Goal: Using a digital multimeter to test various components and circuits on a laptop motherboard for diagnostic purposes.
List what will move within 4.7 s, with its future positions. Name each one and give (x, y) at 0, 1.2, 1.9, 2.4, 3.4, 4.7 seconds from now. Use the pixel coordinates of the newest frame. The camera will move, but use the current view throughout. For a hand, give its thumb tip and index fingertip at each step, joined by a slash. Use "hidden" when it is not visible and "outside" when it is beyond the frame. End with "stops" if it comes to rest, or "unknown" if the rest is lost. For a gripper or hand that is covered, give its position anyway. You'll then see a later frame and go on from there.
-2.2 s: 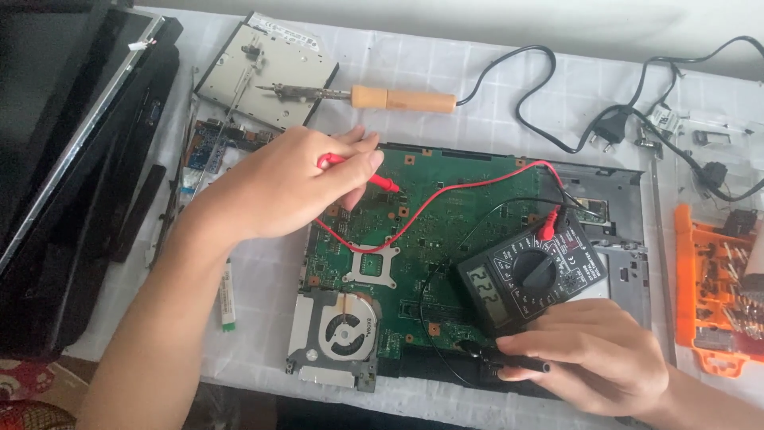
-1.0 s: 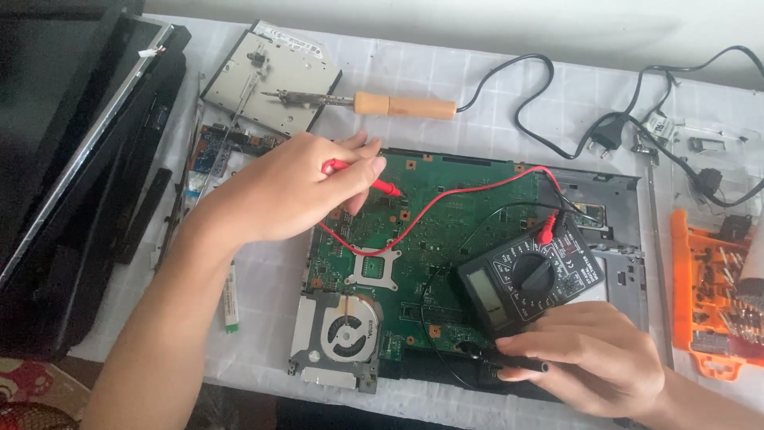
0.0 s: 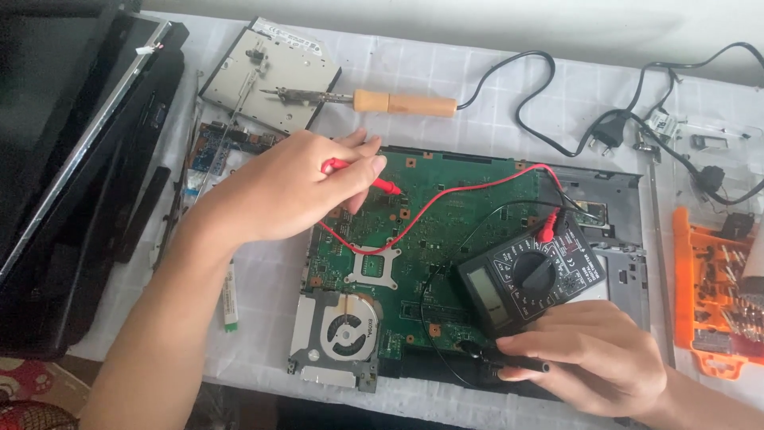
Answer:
red multimeter probe: (371, 180) (372, 184) (375, 188) (345, 147) (338, 180) (341, 183)
left hand: (380, 167)/(335, 221) (380, 167)/(338, 225) (384, 177)/(329, 225) (346, 119)/(317, 194) (352, 157)/(303, 219) (353, 159)/(303, 220)

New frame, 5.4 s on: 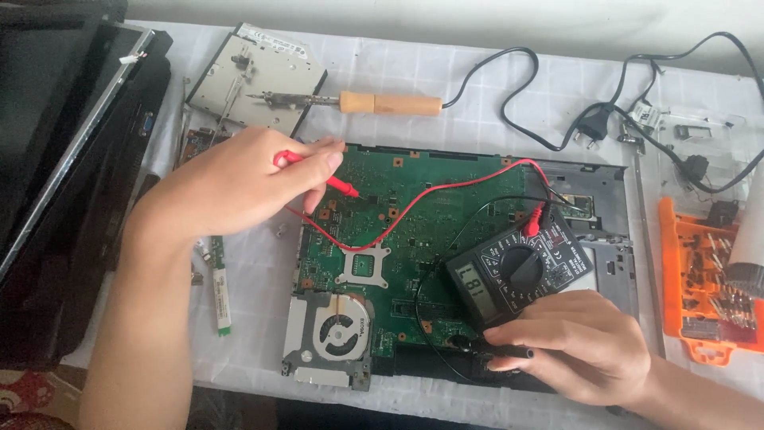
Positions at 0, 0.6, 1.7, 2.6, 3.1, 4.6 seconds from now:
red multimeter probe: (327, 178) (325, 175) (228, 67) (166, 109) (165, 129) (260, 117)
blue-handled screwdriver: (285, 167) (285, 167) (285, 167) (269, 169) (661, 202) (649, 230)
left hand: (341, 152)/(295, 219) (339, 149)/(293, 216) (211, 28)/(241, 130) (107, 44)/(125, 158) (128, 144)/(137, 181) (220, 79)/(207, 156)
right hand: (509, 359)/(494, 332) (505, 357)/(492, 331) (490, 371)/(493, 317) (284, 152)/(275, 157) (648, 204)/(651, 229) unknown

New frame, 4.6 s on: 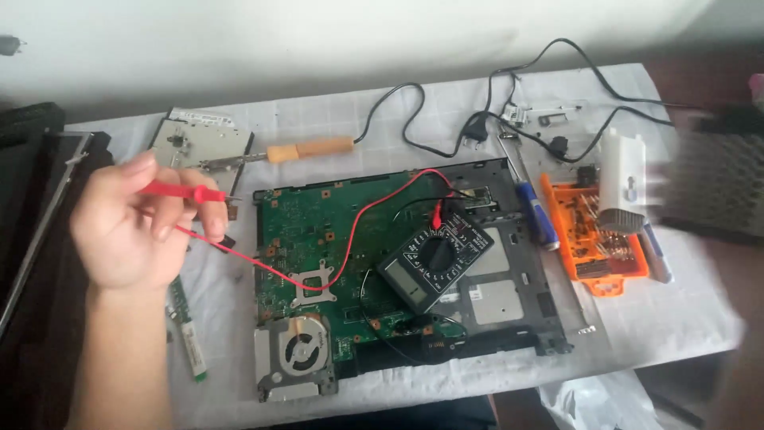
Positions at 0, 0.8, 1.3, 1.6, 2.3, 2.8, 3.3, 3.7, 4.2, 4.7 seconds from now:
red multimeter probe: (179, 191) (115, 201) (34, 230) (118, 205) (282, 202) (302, 206) (315, 214) stops
black multimeter probe: (413, 324) (413, 324) (413, 324) (413, 324) (422, 319) (422, 349) (427, 348) (425, 353) stops
laptop hard drive: hidden (286, 149) (225, 210) (200, 235) stops
left hand: (139, 171)/(140, 231) (70, 175)/(92, 251) outside/(13, 280) (73, 181)/(93, 258) (274, 184)/(309, 188) (296, 187)/(291, 240) (308, 196)/(333, 177) stops

